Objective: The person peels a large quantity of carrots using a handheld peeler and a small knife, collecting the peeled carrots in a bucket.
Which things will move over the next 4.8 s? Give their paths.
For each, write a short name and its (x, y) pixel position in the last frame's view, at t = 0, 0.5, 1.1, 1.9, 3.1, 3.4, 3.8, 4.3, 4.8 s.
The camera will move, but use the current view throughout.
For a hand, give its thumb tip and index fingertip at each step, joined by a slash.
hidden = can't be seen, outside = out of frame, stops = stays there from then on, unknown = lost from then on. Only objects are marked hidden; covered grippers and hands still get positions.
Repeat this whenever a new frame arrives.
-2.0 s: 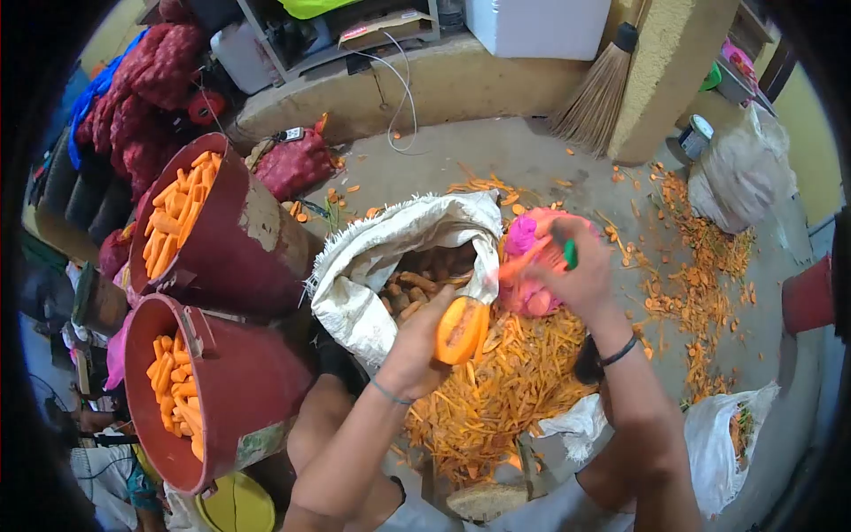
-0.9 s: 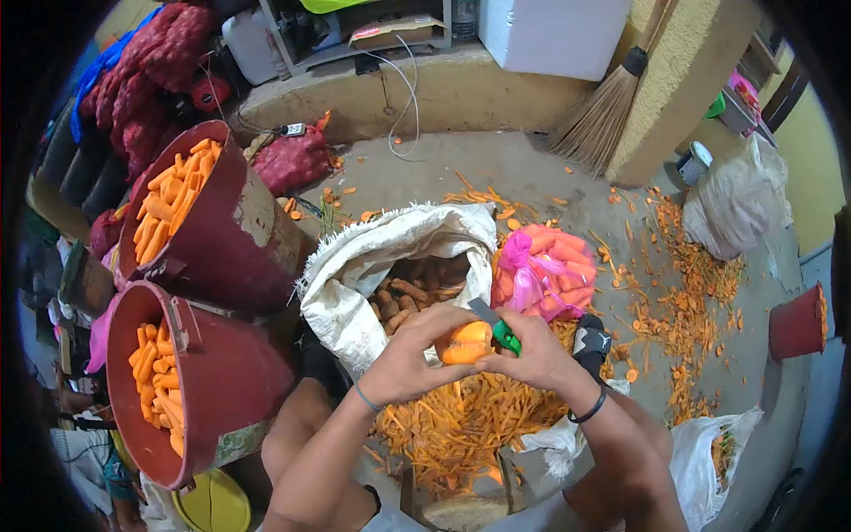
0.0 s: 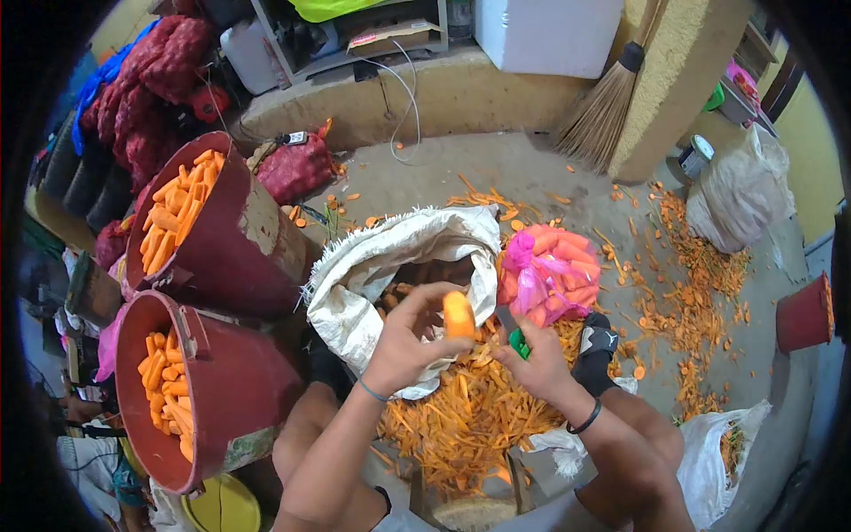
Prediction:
thick peeled carrot piece: (457, 317) (468, 328) (465, 326) (468, 325) (460, 311) (464, 313) (451, 312) (440, 295) (455, 347)
small green-handled knife: (516, 338) (506, 325) (502, 331) (499, 341) (509, 309) (494, 307) (482, 311) (468, 325) (488, 341)
orange-red handheld peeler: hidden (475, 364) hidden hidden (479, 363) hidden hidden hidden (402, 387)
left hand: (468, 344)/(457, 293) (465, 359)/(470, 295) (468, 357)/(465, 299) (478, 355)/(472, 300) (460, 306)/(446, 296) (460, 309)/(451, 296) (456, 303)/(453, 283) (438, 286)/(430, 272) (450, 302)/(464, 344)
right hand: (487, 355)/(502, 335) (476, 358)/(489, 318) (466, 360)/(480, 330) (483, 346)/(476, 347) (486, 319)/(508, 292) (462, 347)/(496, 294) (454, 344)/(489, 303) (443, 326)/(467, 326) (471, 362)/(499, 337)

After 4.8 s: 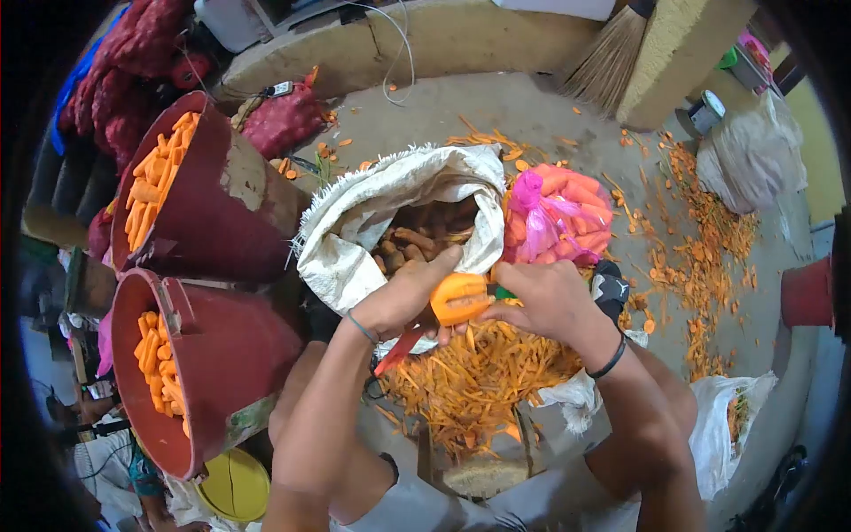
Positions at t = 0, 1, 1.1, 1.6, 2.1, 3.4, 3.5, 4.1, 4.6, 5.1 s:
thick peeled carrot piece: (461, 298) (453, 239) (451, 239) (461, 229) (482, 242) (461, 269) (455, 252) (468, 246) (471, 242) (474, 239)
small green-handled knife: (500, 290) (486, 254) (483, 257) (487, 275) hidden (511, 264) (518, 250) (502, 254) (505, 254) (491, 336)
orange-red handheld peeler: (402, 347) (467, 299) (464, 299) hidden hidden (447, 329) (463, 317) hidden hidden hidden
left hand: (455, 244)/(472, 294) (430, 221)/(462, 214) (427, 220)/(459, 214) (451, 225)/(457, 209) (478, 242)/(479, 211) (451, 232)/(483, 254) (432, 215)/(475, 227) (435, 223)/(472, 213) (437, 219)/(472, 208) (448, 226)/(467, 207)
right hand: (481, 315)/(512, 286) (445, 281)/(488, 258) (444, 276)/(483, 259) (465, 269)/(479, 277) (495, 268)/(506, 287) (499, 273)/(517, 263) (497, 263)/(514, 245) (454, 290)/(500, 247) (459, 285)/(503, 249) (474, 273)/(469, 283)

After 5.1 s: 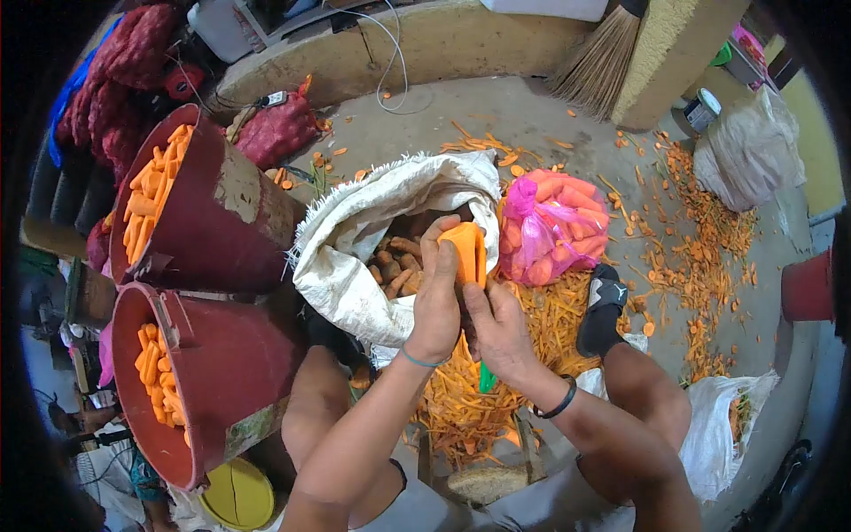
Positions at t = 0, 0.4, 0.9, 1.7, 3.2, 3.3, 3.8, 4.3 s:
thick peeled carrot piece: (464, 253) (452, 250) (481, 252) (463, 269) (452, 280) (461, 271) (462, 264) (463, 258)
small green-handled knife: (484, 348) (521, 277) (518, 273) (498, 259) (505, 269) (519, 255) (504, 263) (496, 281)
orange-red handheld peeler: hidden (473, 296) hidden hidden (428, 342) (453, 338) hidden hidden
left hand: (437, 241)/(457, 220) (414, 227)/(460, 216) (476, 253)/(474, 227) (435, 240)/(473, 230) (435, 245)/(467, 264) (432, 247)/(471, 252) (445, 249)/(475, 243) (445, 247)/(470, 243)
right hand: (465, 287)/(462, 296) (487, 285)/(507, 268) (486, 284)/(507, 249) (460, 307)/(504, 248) (488, 288)/(508, 263) (493, 270)/(514, 244) (457, 308)/(501, 256) (461, 293)/(494, 281)

